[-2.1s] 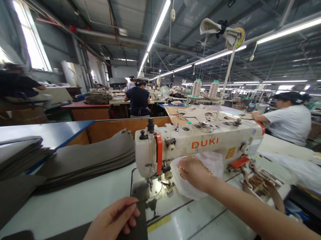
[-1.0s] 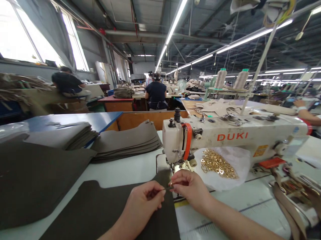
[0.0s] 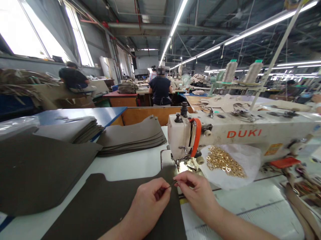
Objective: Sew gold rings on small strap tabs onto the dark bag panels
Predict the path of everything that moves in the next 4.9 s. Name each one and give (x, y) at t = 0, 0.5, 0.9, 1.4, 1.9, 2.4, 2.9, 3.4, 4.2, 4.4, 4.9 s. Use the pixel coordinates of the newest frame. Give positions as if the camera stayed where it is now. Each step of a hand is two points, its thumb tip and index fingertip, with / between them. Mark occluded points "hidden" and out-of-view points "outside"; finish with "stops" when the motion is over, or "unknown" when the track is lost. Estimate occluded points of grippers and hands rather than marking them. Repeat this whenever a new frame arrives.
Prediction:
dark bag panel: (115, 207) (115, 207) (115, 207) (115, 207) (115, 207) (115, 207) (115, 207) (115, 207) (124, 225) stops
small dark strap tab: (172, 185) (172, 184) (171, 183) (169, 194) (169, 195) (171, 187) (172, 186) (175, 186) stops
gold D-ring: (176, 183) (174, 184) (174, 185) (172, 191) (170, 194) (172, 186) (175, 186) (178, 186) (178, 185) (178, 184) hidden
left hand: (167, 189)/(170, 197) (170, 187)/(172, 193) (171, 179)/(171, 182) (174, 195)/(171, 192) (165, 199)/(166, 199) (171, 191)/(169, 185) (168, 188)/(168, 186) (169, 183)/(170, 181) (171, 189)/(175, 191) (173, 186)/(175, 191) (173, 186)/(176, 191)
right hand: (181, 183)/(175, 183) (177, 189)/(174, 184) (172, 187)/(175, 185) (171, 190)/(175, 190) (169, 205)/(174, 197) (174, 190)/(178, 192) (174, 189)/(176, 186) (180, 190)/(180, 192) (176, 185)/(178, 187) stops

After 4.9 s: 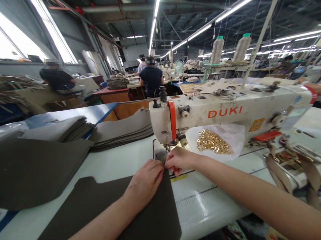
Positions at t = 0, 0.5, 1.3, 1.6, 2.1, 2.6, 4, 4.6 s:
dark bag panel: (114, 207) (114, 204) (117, 198) (115, 194) (117, 193) (114, 195) (128, 171) (123, 178)
small dark strap tab: (165, 168) (165, 168) (167, 168) (166, 170) (166, 170) (165, 169) (168, 154) (168, 157)
left hand: (162, 170)/(165, 173) (163, 170)/(166, 174) (162, 170)/(165, 175) (163, 170)/(166, 177) (164, 169)/(166, 176) (163, 169)/(167, 174) (166, 153)/(171, 156) (164, 159)/(170, 154)
right hand: (166, 168)/(168, 170) (171, 172)/(171, 177) (172, 193)/(171, 185) (168, 191)/(166, 193) (169, 191)/(166, 193) (169, 184)/(165, 180) (175, 165)/(172, 164) (173, 169)/(171, 167)

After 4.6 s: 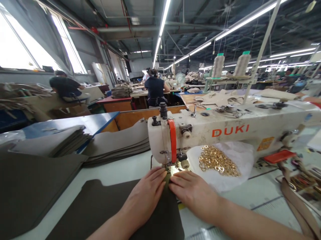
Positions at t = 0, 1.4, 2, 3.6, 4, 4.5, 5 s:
dark bag panel: (114, 209) (119, 199) outside outside outside outside outside
small dark strap tab: (168, 177) (168, 175) (162, 195) hidden hidden hidden hidden
left hand: (163, 181)/(170, 174) (163, 184)/(169, 177) (153, 212)/(159, 194) (9, 235)/(13, 199) (0, 236)/(16, 198) unknown
right hand: (173, 194)/(171, 190) (172, 196)/(171, 194) (165, 219)/(162, 219) (171, 210)/(163, 214) (170, 212)/(162, 216) unknown

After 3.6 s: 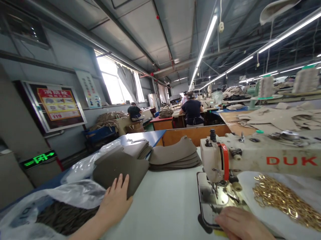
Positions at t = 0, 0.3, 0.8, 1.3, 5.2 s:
dark bag panel: hidden hidden hidden (86, 145) (163, 231)

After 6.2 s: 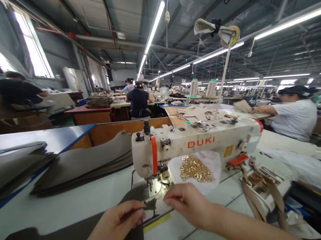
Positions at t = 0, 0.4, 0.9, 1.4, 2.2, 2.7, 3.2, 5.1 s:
small dark strap tab: (145, 207) (143, 202) (147, 207) (144, 209) (140, 206) (138, 215) (138, 212) (140, 219)
gold D-ring: hidden (180, 171) (165, 198) (150, 203) (143, 205) (141, 215) (142, 209) (142, 217)
left hand: (142, 211)/(147, 215) (141, 205)/(144, 209) (142, 212)/(146, 211) (138, 210)/(142, 210) (138, 206)/(138, 208) (138, 218)/(140, 220) unknown
right hand: (167, 201)/(165, 207) (185, 171)/(183, 176) (165, 198)/(168, 197) (150, 202)/(156, 201) (146, 203)/(148, 207) (143, 218)/(142, 215) (144, 210)/(144, 210) (147, 218)/(146, 226)

